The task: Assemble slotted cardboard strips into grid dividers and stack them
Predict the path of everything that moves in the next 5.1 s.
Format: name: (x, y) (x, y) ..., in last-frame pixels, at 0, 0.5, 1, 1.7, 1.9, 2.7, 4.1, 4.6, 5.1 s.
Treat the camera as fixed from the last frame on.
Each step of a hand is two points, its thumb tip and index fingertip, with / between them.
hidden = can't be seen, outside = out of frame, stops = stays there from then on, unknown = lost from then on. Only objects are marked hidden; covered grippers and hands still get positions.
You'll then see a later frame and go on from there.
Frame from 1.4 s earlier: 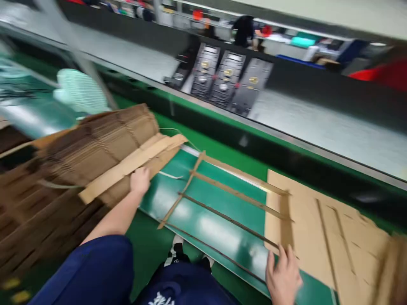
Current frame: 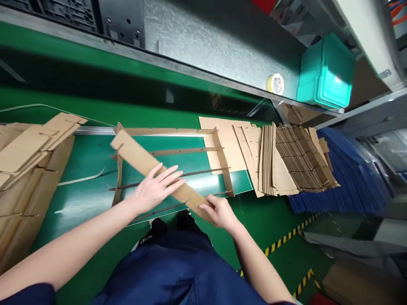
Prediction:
cardboard grid divider: (170, 168) (174, 169) (174, 170) (173, 169) (173, 169) (173, 169) (163, 174) (162, 174) (168, 170)
slotted cardboard strip: (162, 175) (225, 154) (213, 159) (209, 160) (208, 160) (209, 164) hidden (207, 172) (206, 167)
left hand: (170, 189)/(186, 183) (209, 197)/(205, 182) (209, 197)/(204, 181) (209, 197)/(203, 181) (209, 198)/(203, 181) (209, 190)/(203, 176) (187, 136)/(191, 128) (186, 140)/(190, 129) (190, 139)/(190, 129)
right hand: (203, 203)/(204, 204) (224, 178)/(223, 179) (215, 178)/(214, 181) (211, 179)/(211, 181) (211, 180)/(212, 182) (212, 172)/(213, 169) unknown

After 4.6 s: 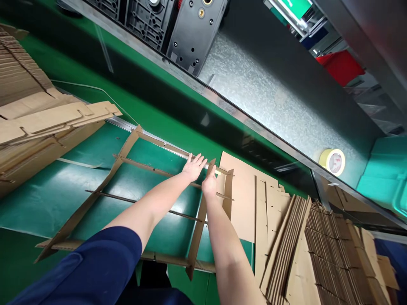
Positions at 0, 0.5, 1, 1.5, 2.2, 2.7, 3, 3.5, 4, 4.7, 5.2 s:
cardboard grid divider: (151, 195) (159, 194) (166, 195) (168, 199) (145, 213) (156, 196) stops
slotted cardboard strip: (200, 219) (203, 214) (204, 214) (164, 217) stops
slotted cardboard strip: hidden hidden (50, 129) outside (22, 185) (185, 215) (173, 205) (169, 204) (164, 199) (164, 202) (166, 204)
left hand: (196, 170)/(206, 161) (200, 172)/(206, 160) (142, 180)/(146, 167) (24, 166)/(27, 151) (50, 187)/(59, 168) (139, 236)/(148, 206) (142, 234)/(148, 206) (144, 235)/(148, 207) unknown
right hand: (209, 179)/(216, 167) (211, 177)/(220, 170) (196, 213)/(205, 199) (178, 221)/(186, 205) (138, 230)/(151, 204) (184, 234)/(186, 230) (172, 231)/(174, 226) (169, 223)/(171, 222) (168, 224)/(170, 224) (177, 185)/(186, 180) (180, 184)/(185, 183)

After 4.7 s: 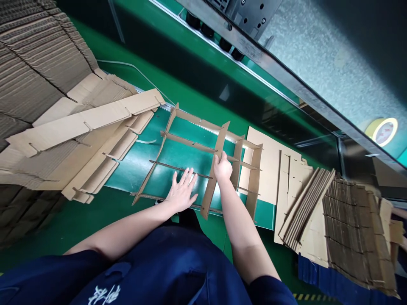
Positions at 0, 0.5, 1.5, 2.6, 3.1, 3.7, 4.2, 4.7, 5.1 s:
cardboard grid divider: (200, 164) (201, 164) (202, 167) (200, 167) (199, 166) (198, 165) (200, 165) (201, 167) (209, 167)
slotted cardboard strip: (88, 121) (88, 121) (88, 121) (88, 121) (88, 121) (88, 121) (88, 121) (88, 121) (96, 116)
left hand: (198, 194)/(197, 175) (198, 194)/(198, 175) (197, 193)/(198, 174) (213, 221)/(219, 200) (211, 217)/(216, 197) (212, 216)/(211, 206) (213, 219)/(213, 198) (207, 215)/(210, 195) (105, 134)/(90, 118)
right hand: (218, 158)/(224, 154) (219, 157)/(222, 157) (221, 144)/(223, 130) (215, 152)/(219, 145) (212, 154)/(216, 146) (211, 202)/(210, 200) (217, 191)/(219, 181) (209, 170)/(216, 159) (212, 167)/(217, 158)

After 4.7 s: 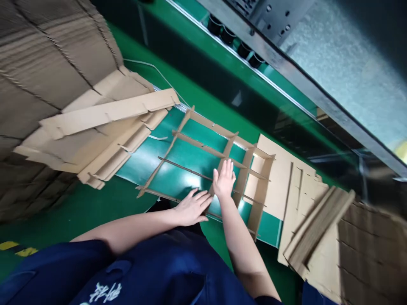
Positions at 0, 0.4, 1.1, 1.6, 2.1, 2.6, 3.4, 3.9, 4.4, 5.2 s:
slotted cardboard strip: (223, 165) (222, 175) (216, 184) stops
slotted cardboard strip: (111, 112) (119, 111) (177, 163) (217, 170) (205, 163) stops
left hand: (210, 218)/(215, 199) (124, 127)/(113, 111) (162, 161)/(178, 154) (181, 186)/(183, 171) (179, 184)/(182, 171) (179, 183)/(182, 171) (196, 206)/(200, 185) (197, 206)/(200, 186) (197, 208)/(198, 188) (196, 203)/(197, 185)
right hand: (216, 173)/(224, 163) (219, 171)/(225, 162) (214, 178)/(221, 166) (210, 182)/(211, 187) (201, 173)/(201, 178) (199, 165)/(203, 168) (211, 129)/(221, 122) (217, 121)/(217, 125) (216, 123)/(217, 122) (215, 120)/(222, 119)

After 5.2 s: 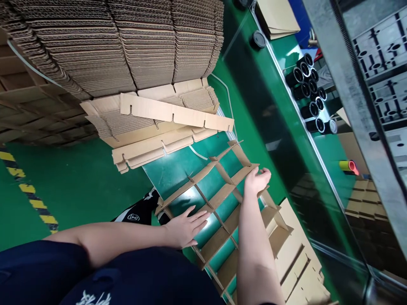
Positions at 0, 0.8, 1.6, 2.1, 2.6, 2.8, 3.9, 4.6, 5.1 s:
cardboard grid divider: (226, 213) (221, 213) (235, 212) (118, 143) outside outside (17, 79) (12, 60) (12, 60)
slotted cardboard strip: hidden (248, 254) (278, 289) outside outside outside outside hidden hidden
slotted cardboard strip: (226, 229) (229, 232) (248, 249) (9, 191) outside outside outside hidden hidden
slotted cardboard strip: (219, 197) (212, 203) (216, 216) outside outside outside outside hidden hidden
left hand: (199, 243)/(208, 223) (196, 189)/(206, 178) (179, 199)/(197, 183) outside outside outside outside outside (6, 106)/(36, 107)
right hand: (257, 167)/(262, 168) (251, 281)/(256, 269) (281, 299)/(277, 288) unknown

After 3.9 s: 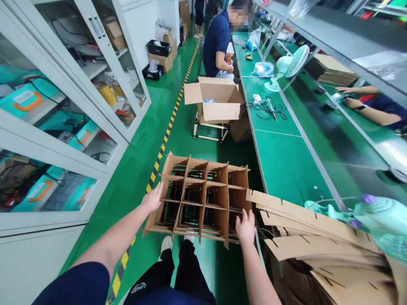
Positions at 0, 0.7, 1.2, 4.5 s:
cardboard grid divider: (197, 197) (203, 186) stops
left hand: (160, 201)/(162, 183) (185, 197)/(186, 183) outside outside
right hand: (239, 217)/(243, 210) outside outside unknown

